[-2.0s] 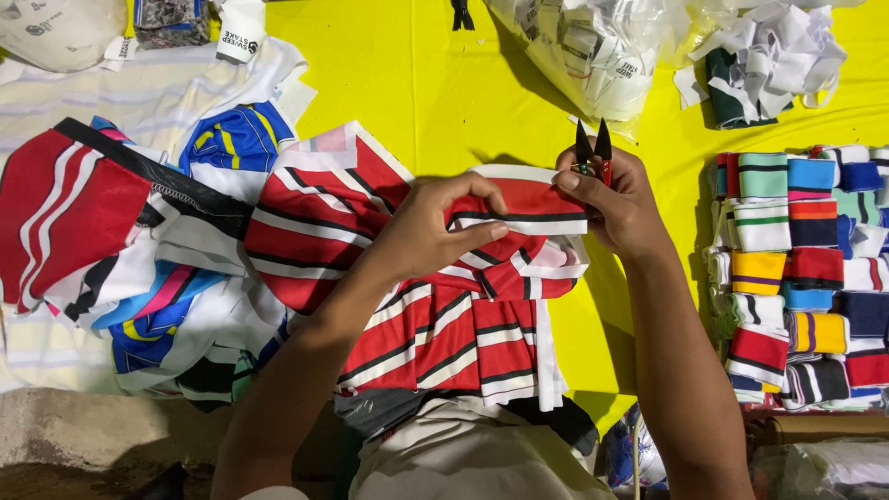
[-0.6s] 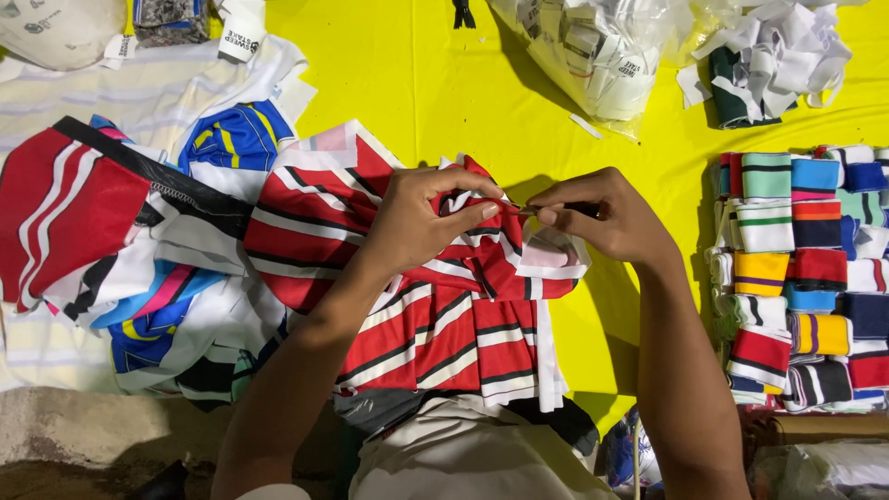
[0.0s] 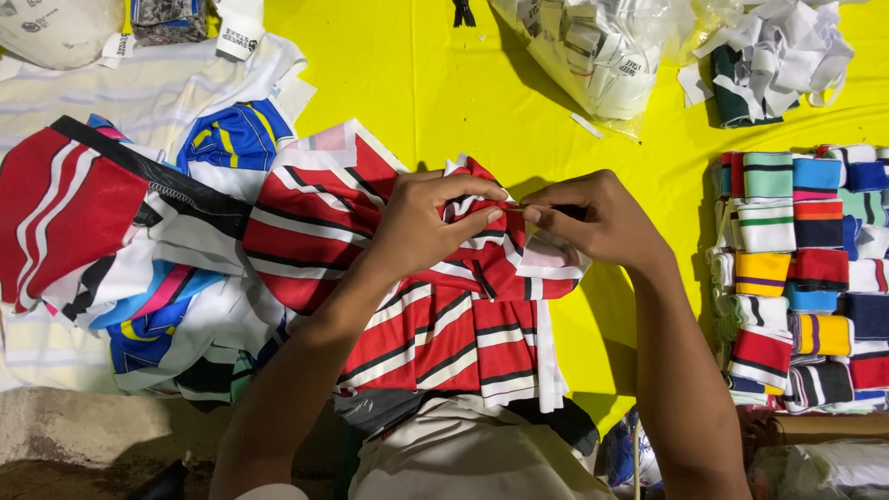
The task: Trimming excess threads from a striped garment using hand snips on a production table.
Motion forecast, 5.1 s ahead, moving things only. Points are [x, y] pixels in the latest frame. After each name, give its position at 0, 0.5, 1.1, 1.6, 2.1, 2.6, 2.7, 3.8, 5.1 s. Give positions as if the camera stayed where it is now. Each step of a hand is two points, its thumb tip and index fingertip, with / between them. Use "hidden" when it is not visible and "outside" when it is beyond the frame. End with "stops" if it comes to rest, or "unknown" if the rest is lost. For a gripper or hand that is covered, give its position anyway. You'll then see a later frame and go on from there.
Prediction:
red-handled thread snips: [549, 210] [547, 212] [549, 211] [577, 199] [562, 181] [578, 171] [583, 162] [550, 205] [547, 206]
left hand: [496, 211]/[505, 194] [503, 220]/[513, 201] [503, 220]/[514, 199] [493, 205]/[511, 189] [491, 221]/[503, 167] [485, 211]/[479, 184] [473, 191]/[502, 137] [490, 199]/[502, 188] [497, 211]/[509, 192]
right hand: [529, 213]/[514, 219] [524, 215]/[512, 222] [524, 215]/[514, 220] [554, 195]/[530, 200] [529, 218]/[539, 218] [537, 198]/[545, 205] [546, 189]/[549, 196] [545, 208]/[522, 212] [535, 207]/[528, 219]

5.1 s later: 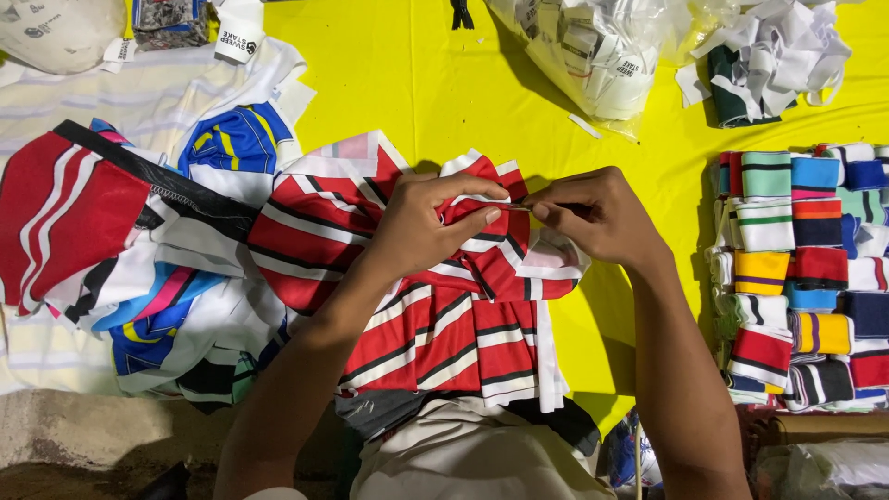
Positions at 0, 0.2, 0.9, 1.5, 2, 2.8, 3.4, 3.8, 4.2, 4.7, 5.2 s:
red-handled thread snips: [545, 207] [543, 209] [543, 209] [567, 182] [579, 177] [570, 178] [566, 163] [558, 210] [554, 205] [549, 209] [544, 207]
left hand: [495, 211]/[507, 193] [496, 213]/[508, 195] [499, 214]/[513, 196] [489, 208]/[516, 189] [478, 192]/[497, 156] [494, 220]/[518, 213] [498, 221]/[504, 203] [489, 206]/[503, 199] [494, 208]/[500, 193] [498, 210]/[503, 193] [500, 212]/[507, 193]
right hand: [533, 207]/[526, 220] [528, 209]/[522, 221] [525, 213]/[514, 218] [554, 188]/[535, 190] [538, 208]/[541, 203] [540, 206]/[538, 197] [538, 173]/[534, 161] [553, 216]/[518, 212] [544, 208]/[519, 205] [533, 213]/[508, 206] [525, 208]/[506, 210]

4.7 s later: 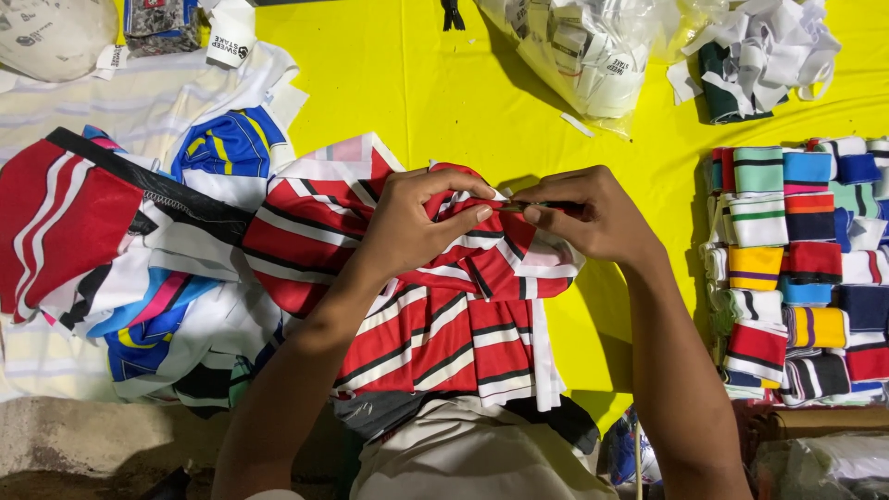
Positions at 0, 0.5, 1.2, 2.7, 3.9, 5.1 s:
red-handled thread snips: [542, 207] [537, 205] [538, 204] [566, 154] [537, 209] [537, 210]
left hand: [491, 209]/[495, 192] [493, 211]/[500, 192] [493, 209]/[501, 188] [465, 214]/[513, 224] [483, 213]/[493, 190] [490, 217]/[502, 195]
right hand: [525, 212]/[501, 205] [518, 207]/[500, 209] [521, 206]/[503, 208] [533, 170]/[530, 170] [523, 214]/[506, 210] [521, 215]/[508, 213]

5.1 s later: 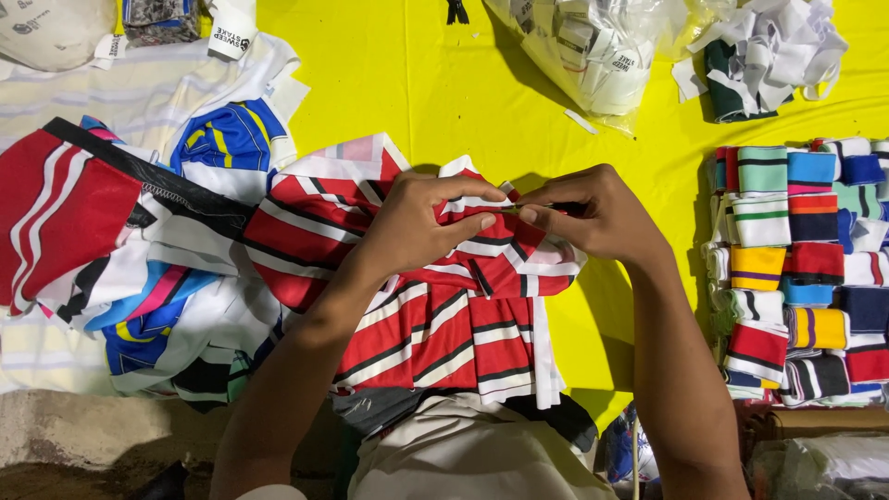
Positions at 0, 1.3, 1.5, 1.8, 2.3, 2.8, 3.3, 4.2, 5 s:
red-handled thread snips: [539, 207] [541, 207] [545, 206] [557, 166] [570, 174] [570, 153] [566, 154] [555, 161] [536, 195]
red, white and black striped garment: [465, 249] [465, 250] [465, 250] [467, 256] [462, 248] [460, 231] [465, 253] [462, 243] [457, 238]
left hand: [492, 214]/[504, 191] [494, 219]/[509, 193] [487, 216]/[506, 192] [488, 224]/[518, 223] [491, 212]/[487, 175] [471, 179]/[499, 136] [494, 225]/[504, 213] [487, 210]/[496, 200] [482, 194]/[492, 173]
right hand: [523, 211]/[510, 210] [523, 212]/[510, 217] [527, 214]/[513, 213] [570, 167]/[531, 161] [534, 207]/[540, 206] [542, 184]/[541, 174] [536, 182]/[532, 171] [566, 142]/[535, 175] [533, 188]/[515, 201]

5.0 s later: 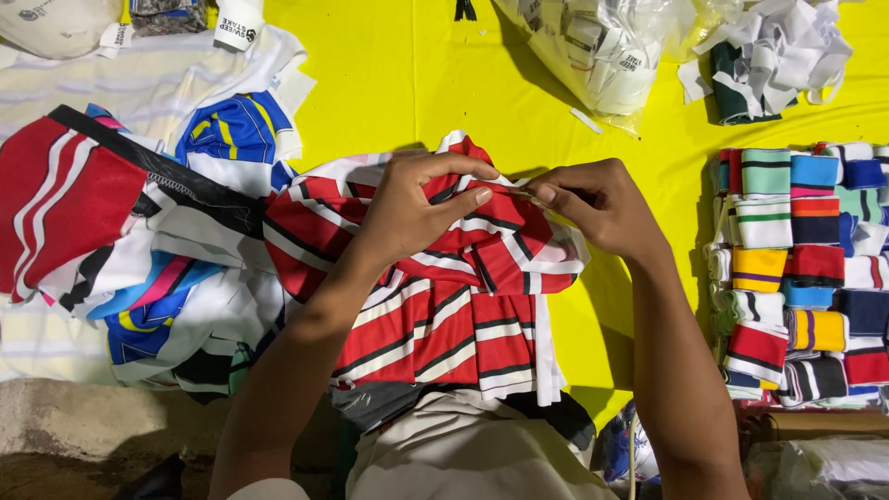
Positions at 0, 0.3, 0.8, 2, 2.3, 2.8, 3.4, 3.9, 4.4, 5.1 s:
red-handled thread snips: [542, 192] [537, 192] [535, 192] [560, 177] [539, 164] [580, 161] [573, 143] [567, 137] [533, 191] [532, 190]
left hand: [489, 189]/[499, 169] [491, 192]/[502, 171] [494, 196]/[505, 175] [490, 212]/[508, 160] [496, 227]/[513, 145] [463, 189]/[456, 185] [492, 216]/[523, 192] [493, 192]/[504, 175] [491, 190]/[494, 173] [495, 191]/[494, 175]
right hand: [538, 184]/[520, 198] [528, 189]/[520, 205] [521, 187]/[513, 203] [529, 201]/[546, 212] [531, 186]/[516, 185] [545, 189]/[549, 184] [544, 161]/[545, 159] [588, 141]/[555, 135] [536, 186]/[533, 218] [536, 186]/[525, 210]

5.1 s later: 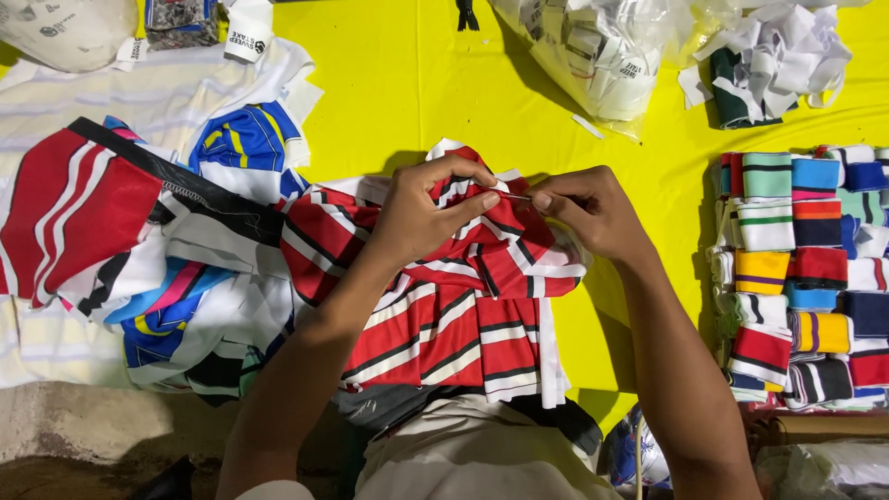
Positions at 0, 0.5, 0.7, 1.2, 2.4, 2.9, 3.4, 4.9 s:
red-handled thread snips: [533, 196] [534, 197] [532, 200] [533, 199] [543, 159] [579, 177] [575, 156] [544, 204]
red, white and black striped garment: [467, 236] [469, 239] [470, 240] [471, 240] [479, 250] [473, 234] [471, 229] [470, 244]
left hand: [497, 197]/[496, 181] [497, 199]/[502, 182] [497, 202]/[502, 186] [504, 203]/[506, 182] [506, 225]/[516, 190] [480, 194]/[467, 195] [473, 184]/[515, 168] [494, 207]/[501, 191]
right hand: [537, 192]/[526, 216] [529, 192]/[521, 208] [530, 194]/[519, 209] [524, 196]/[511, 208] [554, 166]/[538, 186] [540, 206]/[547, 203] [539, 171]/[535, 175] [539, 208]/[518, 211]

